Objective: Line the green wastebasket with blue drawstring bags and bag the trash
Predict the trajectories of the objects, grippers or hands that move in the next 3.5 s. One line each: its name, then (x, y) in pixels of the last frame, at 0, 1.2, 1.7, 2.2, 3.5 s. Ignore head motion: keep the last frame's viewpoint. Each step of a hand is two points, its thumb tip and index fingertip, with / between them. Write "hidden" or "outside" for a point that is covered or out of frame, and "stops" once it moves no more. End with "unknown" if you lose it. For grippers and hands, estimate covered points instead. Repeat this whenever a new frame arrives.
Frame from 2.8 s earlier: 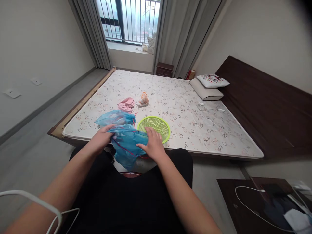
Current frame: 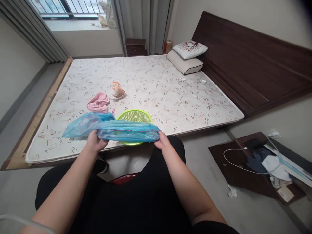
blue drawstring bag: (128, 131) (128, 137) (123, 146) (122, 147) (116, 136)
green wastebasket: (135, 122) (135, 122) (135, 122) (126, 148) (126, 137)
left hand: (105, 126)/(106, 124) (107, 127)/(109, 125) (108, 134)/(110, 133) (102, 138)/(104, 134) (101, 134)/(105, 128)
right hand: (154, 130)/(153, 127) (147, 121)/(147, 120) (136, 122)/(136, 125) (134, 124)/(135, 122) unknown

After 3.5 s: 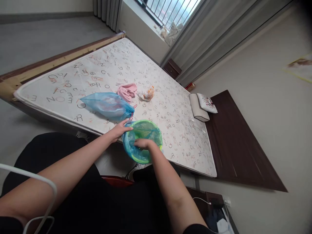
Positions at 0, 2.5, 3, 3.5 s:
green wastebasket: (144, 141) (138, 128) (135, 124) (135, 124)

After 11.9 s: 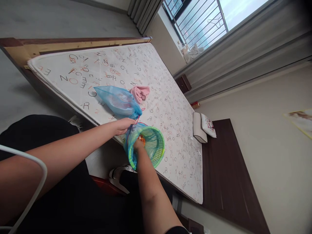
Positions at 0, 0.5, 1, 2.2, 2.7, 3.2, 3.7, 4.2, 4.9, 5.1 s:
blue drawstring bag: (137, 142) (136, 143) (139, 138) (146, 126) (130, 134) (123, 128) (125, 127) (139, 136) (153, 135) (153, 137)
green wastebasket: (148, 147) (148, 147) (148, 147) (148, 129) (132, 134) (126, 130) (125, 129) (139, 133) (156, 135) (156, 135)
crumpled orange and white wrapper: hidden (141, 139) (141, 139) (151, 133) stops
left hand: (140, 125)/(138, 125) (137, 124)/(136, 125) (131, 121)/(132, 121) (132, 110)/(132, 111) (146, 127)/(146, 124) (140, 133)/(142, 123) (141, 132)/(144, 123) (145, 127)/(148, 121) (147, 122)/(144, 122) (146, 115)/(144, 116)

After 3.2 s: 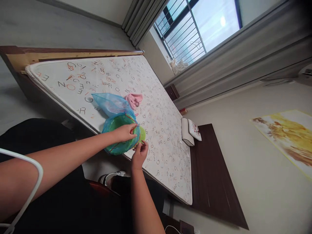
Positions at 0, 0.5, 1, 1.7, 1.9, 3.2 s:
blue drawstring bag: (120, 132) (122, 131) (135, 139) (147, 138) (147, 139) (159, 140)
green wastebasket: (124, 133) (123, 132) (135, 136) (150, 137) stops
left hand: (136, 136)/(138, 127) (137, 135)/(139, 127) (141, 130)/(143, 125) (143, 126)/(140, 126) (142, 120)/(141, 121) (147, 111)/(144, 111)
right hand: (138, 143)/(141, 140) (146, 138)/(146, 140) (147, 140)/(150, 139) (159, 146)/(161, 151) (160, 145)/(161, 152) (183, 134)/(182, 128)

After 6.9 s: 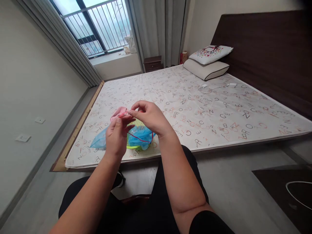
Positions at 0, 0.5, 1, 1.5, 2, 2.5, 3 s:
blue drawstring bag: (140, 136) (136, 133) (137, 139) (136, 136) (140, 135) (139, 134) (134, 138)
left hand: (120, 117)/(128, 118) (75, 111)/(78, 105) (94, 108)/(118, 126) (108, 118)/(125, 131) (140, 131)/(139, 122) (127, 127)/(129, 132) (115, 119)/(116, 122)
right hand: (128, 113)/(131, 113) (159, 89)/(157, 89) (120, 123)/(118, 117) (125, 113)/(128, 118) (137, 94)/(141, 102) (145, 99)/(146, 101) (127, 129)/(128, 131)

